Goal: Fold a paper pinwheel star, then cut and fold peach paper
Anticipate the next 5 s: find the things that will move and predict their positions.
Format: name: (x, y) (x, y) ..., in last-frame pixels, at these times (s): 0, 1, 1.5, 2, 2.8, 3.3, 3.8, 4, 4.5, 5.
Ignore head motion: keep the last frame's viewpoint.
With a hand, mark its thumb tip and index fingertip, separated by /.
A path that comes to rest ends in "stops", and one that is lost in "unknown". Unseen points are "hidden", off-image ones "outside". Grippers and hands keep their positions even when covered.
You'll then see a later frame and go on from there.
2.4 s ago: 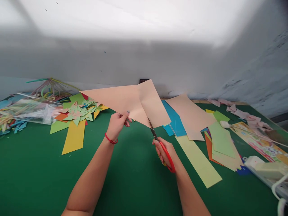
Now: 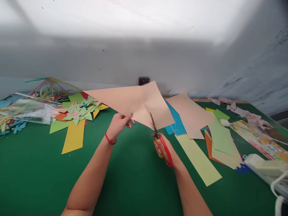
folded peach paper sheet: (136, 103) (136, 102) (136, 101) (137, 101) (137, 102) (136, 101) (139, 102) (144, 105) (148, 107) (143, 106)
left hand: (135, 113)/(135, 123) (133, 112)/(133, 122) (134, 111)/(134, 121) (134, 111)/(133, 120) (133, 112)/(133, 120) (132, 112)/(132, 120) (136, 115)/(135, 121) (138, 117)/(135, 120) (147, 121)/(143, 127) (148, 122)/(147, 127)

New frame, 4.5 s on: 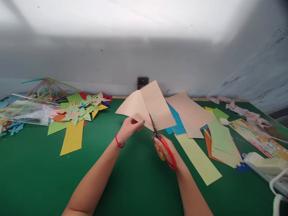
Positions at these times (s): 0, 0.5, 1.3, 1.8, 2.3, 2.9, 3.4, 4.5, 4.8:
folded peach paper sheet: (147, 107) (142, 105) (142, 105) (142, 105) (143, 104) (142, 105) (142, 103) (140, 105) (140, 105)

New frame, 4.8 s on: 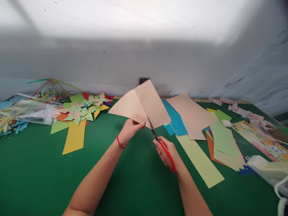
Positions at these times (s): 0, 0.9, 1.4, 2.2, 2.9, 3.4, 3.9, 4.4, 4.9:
folded peach paper sheet: (142, 106) (143, 107) (143, 107) (142, 103) (148, 107) (148, 107) (149, 107) (148, 106) (145, 106)
left hand: (147, 123)/(145, 125) (146, 121)/(143, 123) (142, 117)/(142, 124) (141, 117)/(141, 125) (147, 122)/(147, 131) (147, 122)/(147, 131) (147, 123)/(148, 130) (146, 122)/(147, 130) (147, 125)/(145, 126)
right hand: (154, 141)/(154, 144) (153, 142)/(154, 145) (152, 143)/(154, 144) (152, 144)/(151, 138) stops

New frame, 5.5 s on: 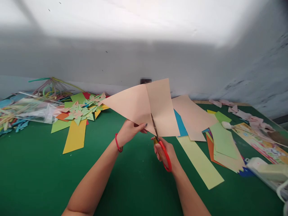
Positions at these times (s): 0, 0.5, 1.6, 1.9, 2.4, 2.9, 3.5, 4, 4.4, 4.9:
folded peach paper sheet: (148, 106) (147, 106) (144, 105) (141, 107) (142, 108) (138, 110) (141, 109) (141, 107) stops
left hand: (148, 125)/(147, 126) (148, 124)/(147, 127) (144, 120)/(144, 112) (138, 114)/(139, 111) (129, 110)/(131, 107) (121, 109)/(119, 101) (134, 113)/(132, 109) (143, 119)/(142, 127) stops
right hand: (154, 142)/(152, 140) (154, 143)/(152, 141) (153, 143)/(154, 141) (154, 143)/(154, 140) (155, 143)/(155, 139) (154, 144)/(155, 139) (155, 142)/(157, 139) (157, 141)/(156, 136) stops

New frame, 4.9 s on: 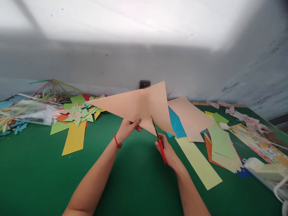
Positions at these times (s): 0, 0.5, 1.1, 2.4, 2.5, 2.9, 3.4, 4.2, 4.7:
folded peach paper sheet: (140, 108) (142, 109) (144, 110) (142, 109) (143, 110) (144, 110) (144, 110) (146, 112) (146, 112)
left hand: (142, 120)/(142, 127) (143, 121)/(142, 126) (144, 122)/(142, 130) (143, 121)/(142, 129) (143, 121)/(142, 129) (145, 122)/(144, 129) (145, 123)/(144, 129) (148, 125)/(146, 131) (148, 125)/(146, 131)
right hand: (155, 142)/(156, 136) (156, 141)/(154, 142) (156, 140)/(154, 148) (157, 140)/(152, 137) (159, 140)/(151, 139) (161, 144)/(151, 134) (161, 143)/(151, 135) (162, 142)/(152, 136) (160, 142)/(153, 136)

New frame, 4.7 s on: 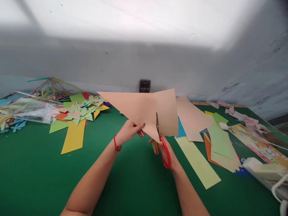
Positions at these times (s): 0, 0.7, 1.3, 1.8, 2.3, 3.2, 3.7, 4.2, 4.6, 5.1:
folded peach paper sheet: (146, 111) (146, 111) (145, 110) (144, 111) (143, 110) (143, 111) (148, 115) stops
left hand: (148, 124)/(146, 131) (148, 124)/(146, 130) (147, 124)/(145, 131) (147, 124)/(145, 130) (147, 123)/(144, 130) (146, 124)/(143, 132) (148, 129)/(146, 136) (151, 134)/(148, 140) stops
right hand: (160, 141)/(153, 136) (160, 141)/(153, 136) (159, 141)/(154, 137) (158, 140)/(154, 138) (154, 140)/(156, 136) (157, 143)/(152, 134) (158, 143)/(154, 134) (157, 141)/(154, 135) stops

